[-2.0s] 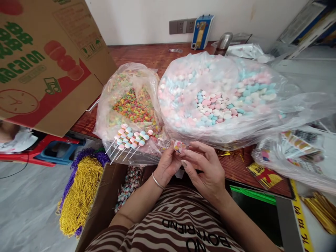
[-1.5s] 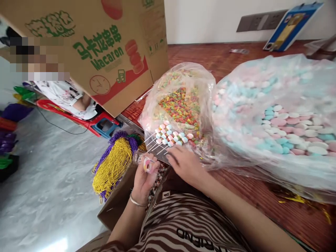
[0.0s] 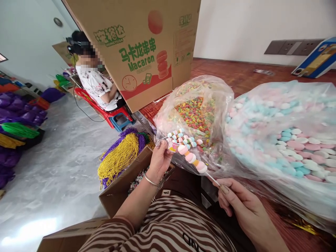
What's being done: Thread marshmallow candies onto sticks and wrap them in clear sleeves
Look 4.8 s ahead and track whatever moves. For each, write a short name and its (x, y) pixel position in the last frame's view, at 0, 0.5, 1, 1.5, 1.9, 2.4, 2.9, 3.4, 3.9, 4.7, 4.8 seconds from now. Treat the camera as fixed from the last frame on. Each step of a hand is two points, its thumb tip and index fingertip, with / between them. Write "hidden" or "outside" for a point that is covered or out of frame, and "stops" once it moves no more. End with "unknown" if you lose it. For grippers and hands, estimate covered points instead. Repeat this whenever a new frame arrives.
pink and white marshmallow skewer: (190, 157) (199, 161) (201, 163) (208, 162) (208, 164) (209, 165) (211, 161) (209, 165) (215, 164) stops
clear printed candy sleeve: (163, 143) (168, 144) (177, 145) (187, 145) (194, 147) (201, 149) (207, 152) (207, 157) (211, 158) (216, 163) (216, 163)
left hand: (166, 139)/(165, 144) (176, 142)/(171, 145) (184, 142)/(179, 141) (196, 144)/(188, 145) (204, 144)/(197, 143) (205, 138)/(207, 143) (212, 143)/(214, 147) (210, 138)/(215, 146) (214, 141)/(216, 150) (216, 140)/(216, 142) (215, 138)/(215, 140)
right hand: (222, 187)/(214, 186) (233, 196)/(228, 192) (237, 197)/(226, 199) (233, 197)/(226, 193) (232, 197)/(225, 195) (227, 195)/(217, 200) (222, 188)/(216, 184) (221, 192)/(219, 184) (224, 186)/(223, 185) (226, 185)/(222, 185) (227, 190)/(221, 186)

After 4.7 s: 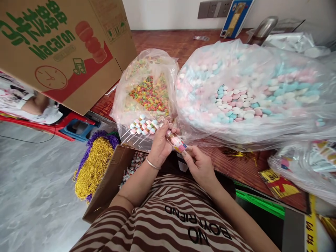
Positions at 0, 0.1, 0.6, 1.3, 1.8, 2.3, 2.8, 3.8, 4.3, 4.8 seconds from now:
pink and white marshmallow skewer: (175, 141) (174, 140) (179, 129) (185, 131) (178, 137) (184, 136) (185, 132) (199, 143) (202, 146) (209, 158)
clear printed candy sleeve: (173, 139) (173, 139) (178, 128) (185, 130) (178, 137) (184, 136) (185, 130) (199, 143) (202, 146) (209, 158)
left hand: (167, 118)/(169, 119) (166, 116)/(167, 118) (190, 136)/(190, 134) (191, 140)/(192, 143) (186, 151)/(181, 154) unknown
right hand: (185, 153)/(183, 154) (186, 157)/(183, 155) (189, 152)/(187, 148) (193, 150)/(189, 154) (183, 157)/(180, 162) (193, 160)/(190, 165) (252, 162)/(250, 158) (248, 160)/(241, 157) (249, 167)/(245, 164) (244, 163)/(239, 163)

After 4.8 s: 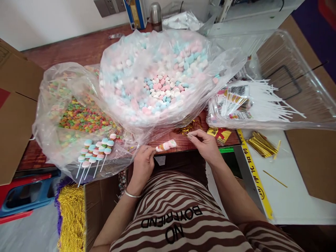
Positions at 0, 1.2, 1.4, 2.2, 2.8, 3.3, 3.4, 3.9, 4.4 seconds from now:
pink and white marshmallow skewer: (166, 146) (161, 132) (157, 132) (159, 132) (168, 139) (146, 132) (149, 131) (141, 130) (155, 136)
clear printed candy sleeve: (166, 146) (161, 131) (157, 131) (159, 131) (168, 139) (146, 131) (149, 131) (141, 130) (155, 136)
gold twist tie: (185, 135) (162, 142) (162, 142) (160, 143) (185, 128) (179, 127) stops
left hand: (155, 150)/(159, 152) (163, 145)/(160, 147) (160, 143)/(156, 146) (160, 142)/(159, 144) (161, 148)/(162, 148) (151, 143)/(147, 146) (153, 143)/(149, 147) (144, 141)/(142, 144) (149, 147)/(151, 145)
right hand: (189, 135)/(187, 137) (164, 143)/(165, 148) (165, 142)/(165, 144) (164, 144)/(161, 146) (185, 129)/(184, 130) unknown

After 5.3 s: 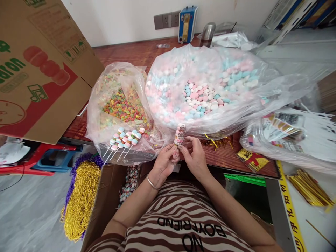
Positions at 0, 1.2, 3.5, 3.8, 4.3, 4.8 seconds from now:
pink and white marshmallow skewer: (180, 136) (178, 150) hidden hidden hidden hidden
clear printed candy sleeve: (180, 135) (178, 150) hidden hidden hidden hidden
gold twist tie: (177, 147) (187, 142) hidden hidden hidden hidden
clear printed candy sleeve: hidden hidden hidden (260, 123) (167, 148) (164, 145)
left hand: (180, 147)/(177, 149) (172, 154)/(176, 150) (181, 177)/(189, 168) (217, 217)/(226, 168) (171, 144)/(170, 144) (162, 138)/(164, 142)
right hand: (181, 146)/(182, 146) (188, 148)/(189, 152) (274, 111)/(272, 114) (275, 127)/(257, 117) (179, 147)/(179, 149) (191, 143)/(180, 145)

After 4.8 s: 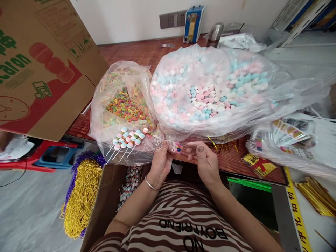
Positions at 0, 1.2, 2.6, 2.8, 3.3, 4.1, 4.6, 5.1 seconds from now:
clear printed candy sleeve: (168, 146) (173, 146) (169, 147) (168, 147) (162, 145) (91, 177) (93, 173) (111, 158)
blue, pink and white marshmallow skewer: hidden hidden hidden hidden hidden (130, 139) (118, 142) (136, 145)
left hand: (167, 140)/(168, 144) (172, 141)/(172, 142) (165, 138)/(168, 143) (165, 139)/(166, 143) (163, 141)/(166, 139) (92, 169)/(88, 176) (90, 167)/(89, 172) (108, 153)/(106, 157)
right hand: (197, 146)/(185, 148) (187, 151)/(181, 148) (173, 152)/(169, 149) (171, 150)/(168, 149) (169, 153)/(163, 151) (121, 155)/(123, 157) (116, 142)/(118, 143) (151, 152)/(148, 150)

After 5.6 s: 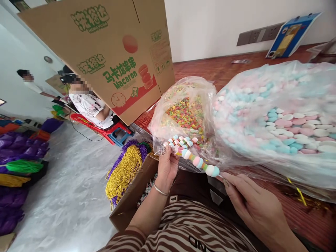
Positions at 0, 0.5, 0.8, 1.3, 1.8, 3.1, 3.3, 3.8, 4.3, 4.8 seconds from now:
clear printed candy sleeve: (165, 148) (177, 151) (183, 149) (191, 149) (198, 152) (208, 156) (210, 155) (210, 150) (207, 153) (209, 156)
blue, pink and white marshmallow skewer: (197, 162) (203, 164) (205, 162) (206, 164) (207, 163) (214, 164) (215, 163) (217, 161) (213, 162) (211, 160)
left hand: (169, 144)/(169, 146) (181, 146)/(177, 147) (188, 144)/(183, 143) (193, 141)/(193, 142) (199, 139)/(201, 144) (206, 141)/(209, 147) (207, 140)/(210, 146) (213, 143)/(215, 145) (204, 136)/(208, 143) (206, 135)/(206, 141)
right hand: (227, 185)/(217, 176) (232, 185)/(228, 185) (232, 180)/(224, 185) (229, 187)/(225, 183) (227, 183)/(219, 189) (229, 180)/(228, 175) (227, 181)/(226, 184) (231, 176)/(226, 183) (229, 184)/(224, 184) (230, 183)/(224, 179)

